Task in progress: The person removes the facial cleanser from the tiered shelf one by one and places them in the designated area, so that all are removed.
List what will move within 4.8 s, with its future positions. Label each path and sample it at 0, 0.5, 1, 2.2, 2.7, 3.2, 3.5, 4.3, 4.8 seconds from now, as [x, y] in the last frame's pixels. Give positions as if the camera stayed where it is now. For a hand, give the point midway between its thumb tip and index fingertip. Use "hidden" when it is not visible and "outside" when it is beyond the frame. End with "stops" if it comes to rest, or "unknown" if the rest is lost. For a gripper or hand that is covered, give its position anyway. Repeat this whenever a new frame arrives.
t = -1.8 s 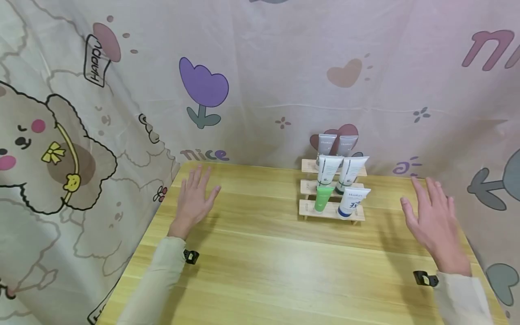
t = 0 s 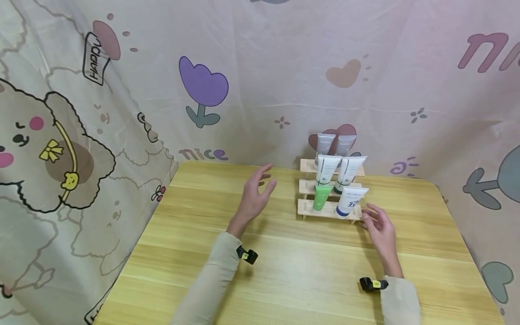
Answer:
grey cleanser tube with white cap: [323, 149] [323, 149] [323, 149] [324, 148] [324, 148] [317, 150] [305, 150] [289, 165] [285, 176]
left hand: [270, 173] [279, 165] [290, 156] [318, 140] [319, 146] [312, 145] [300, 144] [282, 158] [277, 171]

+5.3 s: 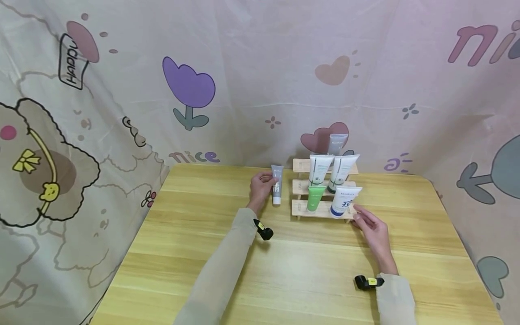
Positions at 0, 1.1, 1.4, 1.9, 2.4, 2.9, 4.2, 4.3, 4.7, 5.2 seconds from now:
grey cleanser tube with white cap: [335, 148] [335, 148] [335, 148] [335, 148] [335, 148] [335, 148] [334, 149] [334, 149] [329, 145] [304, 139]
left hand: [270, 177] [269, 181] [267, 181] [268, 176] [281, 160] [299, 147] [330, 141] [329, 140] [323, 134] [298, 125]

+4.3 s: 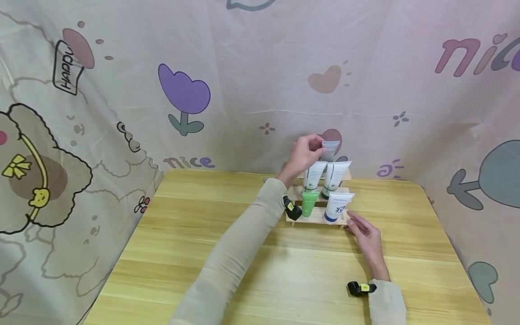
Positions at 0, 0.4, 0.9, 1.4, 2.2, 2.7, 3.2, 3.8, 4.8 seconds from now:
grey cleanser tube with white cap: [327, 154] [322, 150] [297, 145] [277, 157] [269, 166] [262, 173] [256, 182] [253, 191] [253, 194]
left hand: [322, 146] [316, 140] [291, 131] [273, 139] [264, 159] [256, 166] [250, 174] [248, 182] [248, 185]

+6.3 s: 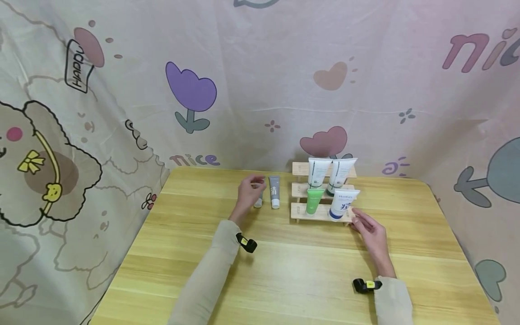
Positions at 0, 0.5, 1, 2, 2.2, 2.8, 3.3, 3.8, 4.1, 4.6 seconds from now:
white cleanser tube with dark green cap: [317, 175] [317, 175] [317, 175] [317, 175] [317, 175] [318, 176] [316, 176] [311, 176] [304, 175] [293, 176]
left hand: [260, 182] [271, 180] [284, 177] [307, 173] [309, 172] [312, 173] [312, 174] [307, 174] [300, 173] [288, 173]

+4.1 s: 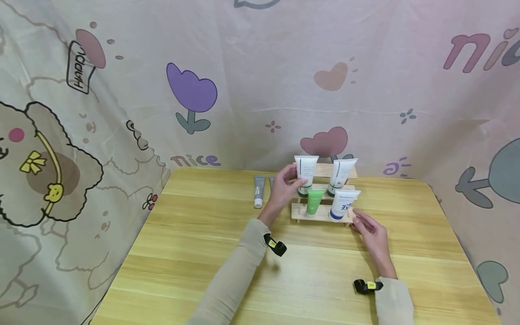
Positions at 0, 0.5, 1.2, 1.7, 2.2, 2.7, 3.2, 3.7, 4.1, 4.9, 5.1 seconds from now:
white cleanser tube with dark green cap: [305, 175] [294, 177] [277, 181] [264, 184] [256, 187] [246, 188] [243, 190] stops
left hand: [301, 173] [289, 173] [271, 175] [257, 180] [247, 183] [238, 184] [236, 186] [235, 186] [231, 185] [235, 182] [242, 180]

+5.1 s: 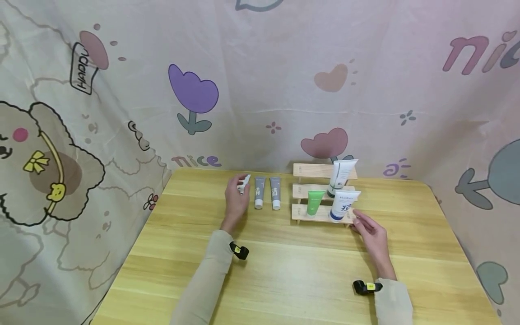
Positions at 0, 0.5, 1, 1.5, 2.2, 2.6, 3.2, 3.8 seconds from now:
left hand: [243, 180] [265, 182] [281, 182] [296, 179] [320, 173] [329, 169] [335, 170] [334, 171]

